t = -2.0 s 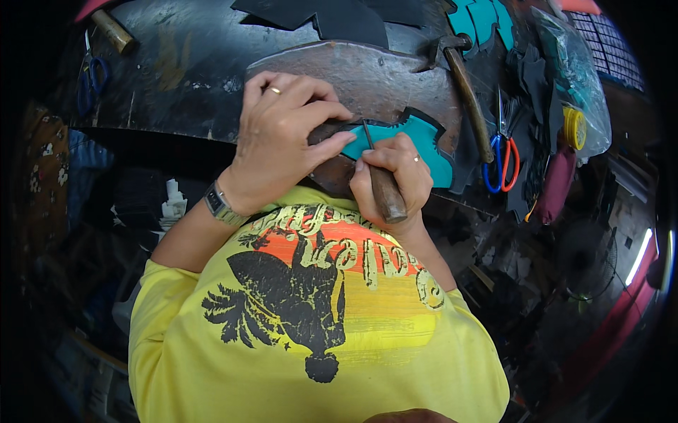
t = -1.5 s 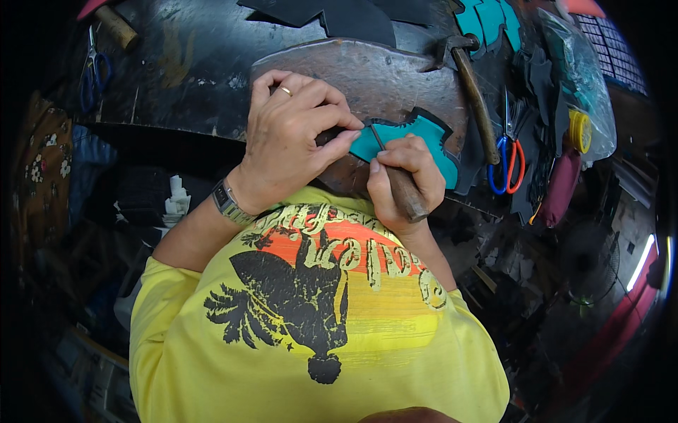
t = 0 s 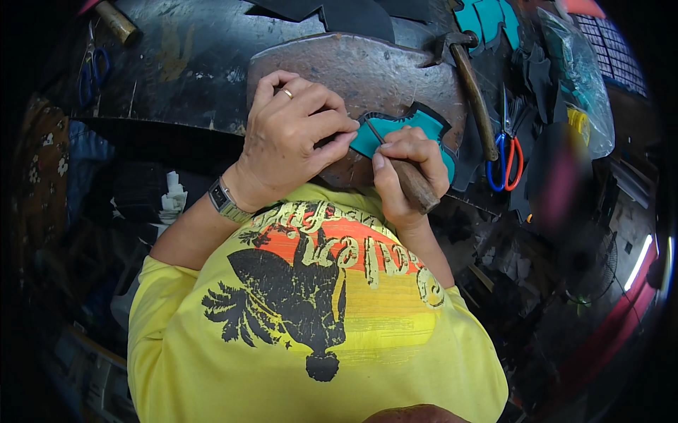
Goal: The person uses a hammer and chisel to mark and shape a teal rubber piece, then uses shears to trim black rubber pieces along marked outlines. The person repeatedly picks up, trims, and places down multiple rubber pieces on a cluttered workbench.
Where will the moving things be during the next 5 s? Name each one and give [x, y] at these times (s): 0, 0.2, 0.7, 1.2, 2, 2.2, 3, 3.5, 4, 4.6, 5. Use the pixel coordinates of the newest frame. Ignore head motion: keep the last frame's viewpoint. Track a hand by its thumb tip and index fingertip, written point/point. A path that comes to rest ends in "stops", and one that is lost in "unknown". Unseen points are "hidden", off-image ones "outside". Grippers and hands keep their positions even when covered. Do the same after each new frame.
wooden-handled awl (chisel): [407, 177] [402, 172] [406, 174] [405, 174] [388, 182] [398, 177] [499, 150] [509, 119] [444, 225] [470, 226] [495, 192]
claw hammer: [471, 90] [471, 90] [471, 90] [471, 90] [471, 90] [471, 90] [474, 87] [491, 74] [425, 151] [477, 141] [485, 126]
teal and black rubber piece with folded edge: [405, 131] [404, 126] [403, 125] [404, 125] [404, 128] [405, 127] [409, 137] [412, 130] [402, 132] [410, 133] [404, 164]
left hand: [346, 134]/[345, 128] [348, 129]/[344, 123] [335, 137]/[342, 127] [337, 136]/[339, 127] [328, 138]/[336, 127] [325, 137]/[336, 126] [318, 148]/[340, 125] [346, 188]/[378, 148] [348, 183]/[373, 155] [356, 184]/[385, 146] [371, 173]/[404, 150]
right hand: [376, 153]/[388, 146] [372, 149]/[382, 143] [372, 151]/[383, 145] [372, 153]/[382, 147] [362, 158]/[370, 151] [368, 157]/[377, 153] [462, 110]/[476, 90] [487, 96]/[502, 84] [405, 181]/[416, 152] [437, 176]/[468, 144] [467, 158]/[498, 124]

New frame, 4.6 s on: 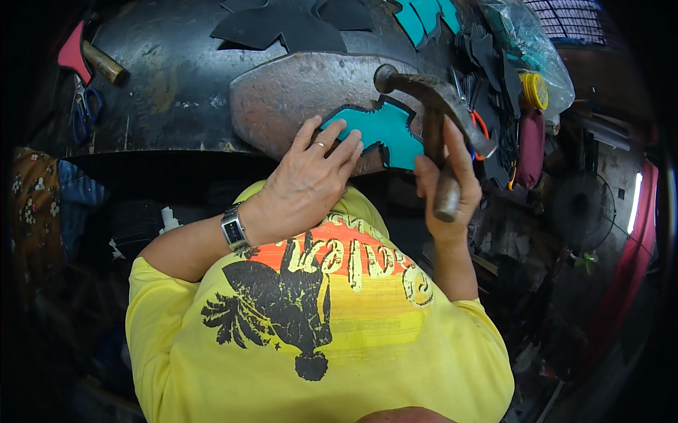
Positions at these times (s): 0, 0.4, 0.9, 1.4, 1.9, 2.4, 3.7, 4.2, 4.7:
wooden-handled awl (chisel): [447, 195] [464, 161] [440, 188] [410, 185] [419, 200] [409, 207] [365, 206] [484, 227] [446, 214]
claw hammer: [433, 118] [440, 106] [427, 120] [396, 134] [397, 132] [397, 134] [340, 154] [476, 138] [432, 125]
teal and black rubber piece with folded edge: [376, 130] [376, 158] [340, 81] [334, 83] [333, 84] [334, 85] [338, 81] [328, 94] [329, 117]
left hand: [338, 187]/[355, 145] [349, 175]/[373, 146] [330, 88]/[326, 65] [321, 87]/[321, 68] [321, 88]/[321, 68] [321, 88]/[321, 68] [324, 88]/[320, 68] [321, 108]/[308, 90] [334, 136]/[329, 117]
right hand: [407, 159]/[425, 122] [430, 138]/[450, 101] [415, 155]/[439, 117] [397, 166]/[407, 127] [393, 166]/[406, 137] [391, 168]/[403, 131] [343, 184]/[339, 149] [452, 179]/[481, 142] [402, 166]/[417, 123]

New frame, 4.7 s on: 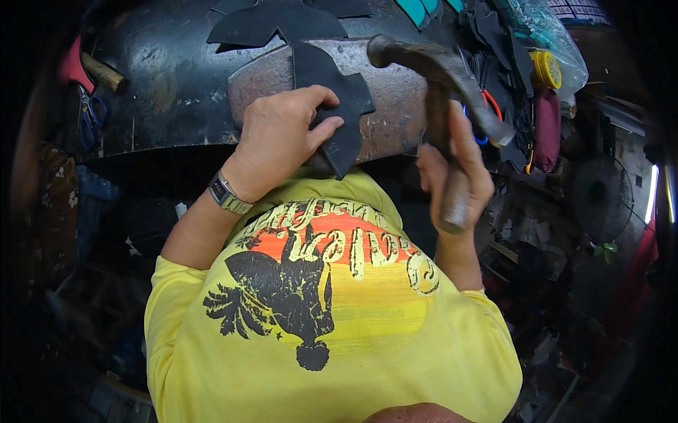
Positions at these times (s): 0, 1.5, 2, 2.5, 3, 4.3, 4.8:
wooden-handled awl (chisel): [457, 199] [409, 72] [448, 100] [383, 38] hidden [395, 30] [395, 30]
claw hammer: [439, 106] [435, 43] [477, 65] [474, 55] [471, 45] stops
teal and black rubber piece with folded edge: [332, 104] [297, 17] [300, 14] [305, 17] hidden hidden hidden
bunch of black rubber pieces: [284, 21] [284, 21] outside outside outside outside outside
left hand: [337, 123]/[330, 103] [290, 32]/outside [282, 26]/outside [286, 30]/outside [287, 29]/outside outside outside
right hand: [408, 150]/[421, 104] [421, 76]/[415, 50] [452, 90]/[459, 82] [411, 39]/[400, 32] [319, 25]/outside outside outside

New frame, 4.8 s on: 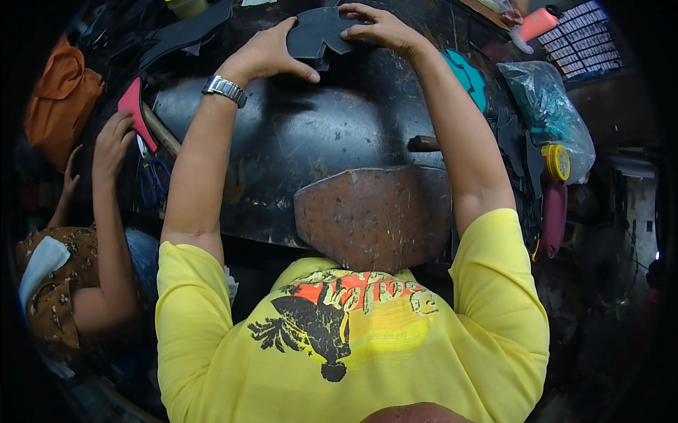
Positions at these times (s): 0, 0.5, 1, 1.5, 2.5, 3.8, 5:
bunch of black rubber pieces: [323, 34] [325, 49] [324, 54] [327, 48] [327, 64] stops
bunch of teal rubber pieces: [467, 79] [467, 79] [467, 79] [467, 79] [444, 84] [442, 113] [340, 167]
left hand: [312, 79]/[290, 20] [299, 89]/[293, 32] [299, 91]/[307, 18] [299, 83]/[314, 6] [362, 139]/[367, 108] [449, 115]/[442, 99] [325, 165]/[329, 147]
right hand: [342, 37]/[339, 16] [340, 54]/[348, 40] [342, 96]/[353, 28] [348, 87]/[356, 31] [432, 59]/[460, 39] [470, 103]/[483, 67] [381, 149]/[380, 123]

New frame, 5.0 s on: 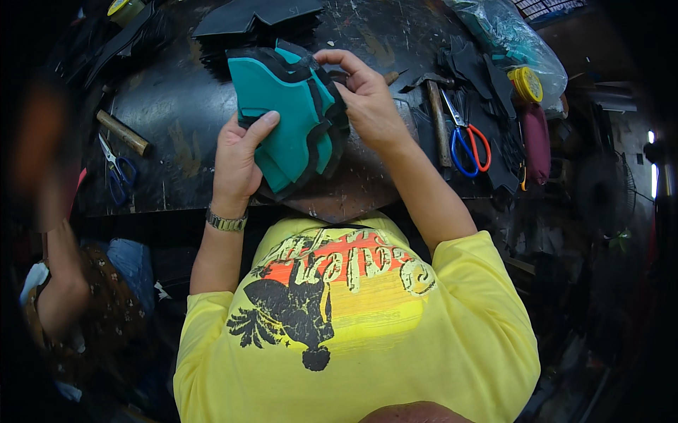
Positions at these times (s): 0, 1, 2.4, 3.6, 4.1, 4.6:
bunch of teal rubber pieces: [288, 116] [234, 126] [229, 130] stops
black and teal rubber piece with marked outline: hidden hidden [281, 104] [347, 118] [346, 109] [346, 111]
shears with red and blue handles: [463, 129] [463, 129] [463, 129] [479, 130] [419, 178] [395, 199]
left hand: [268, 113]/[271, 98] [221, 155]/[230, 104] [144, 88]/[140, 101] [356, 138]/[356, 124] [353, 124]/[356, 115] [358, 125]/[365, 120]
right hand: [320, 83]/[316, 61] [455, 112]/[457, 104] [313, 94]/[318, 55] [488, 151]/[498, 130] [409, 211]/[405, 194] [391, 225]/[386, 223]

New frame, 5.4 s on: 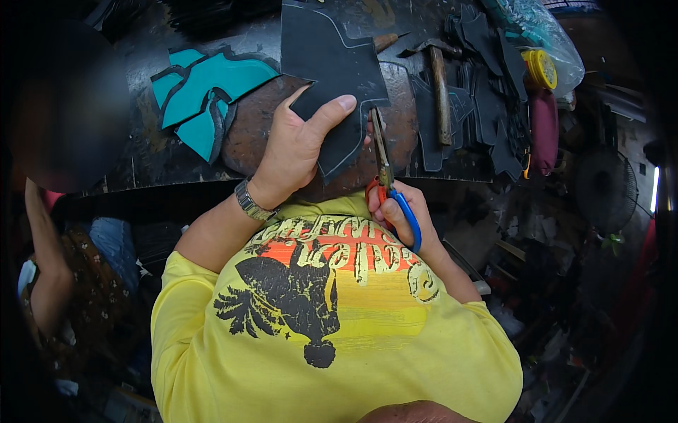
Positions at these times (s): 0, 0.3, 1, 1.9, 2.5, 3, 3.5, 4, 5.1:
black and teal rubber piece with marked outline: [334, 80] [334, 80] [331, 77] [328, 81] [324, 79] [323, 77] [323, 77] [375, 125] [351, 92]
shears with red and blue handles: [387, 180] [387, 178] [384, 178] [379, 181] [377, 181] [376, 181] [376, 182] [464, 132] [466, 127]
left hand: [353, 99]/[358, 98] [352, 99]/[359, 96] [345, 96]/[356, 91] [338, 98]/[345, 90] [332, 93]/[340, 86] [328, 90]/[338, 84] [330, 93]/[339, 89] [346, 164]/[350, 153] [353, 117]/[362, 108]
right hand: [381, 203]/[372, 208] [378, 199]/[374, 207] [376, 199]/[373, 207] [367, 203]/[371, 209] [364, 205]/[371, 208] [360, 206]/[371, 208] [364, 207]/[372, 211] [453, 161]/[431, 143] [418, 125]/[429, 106]

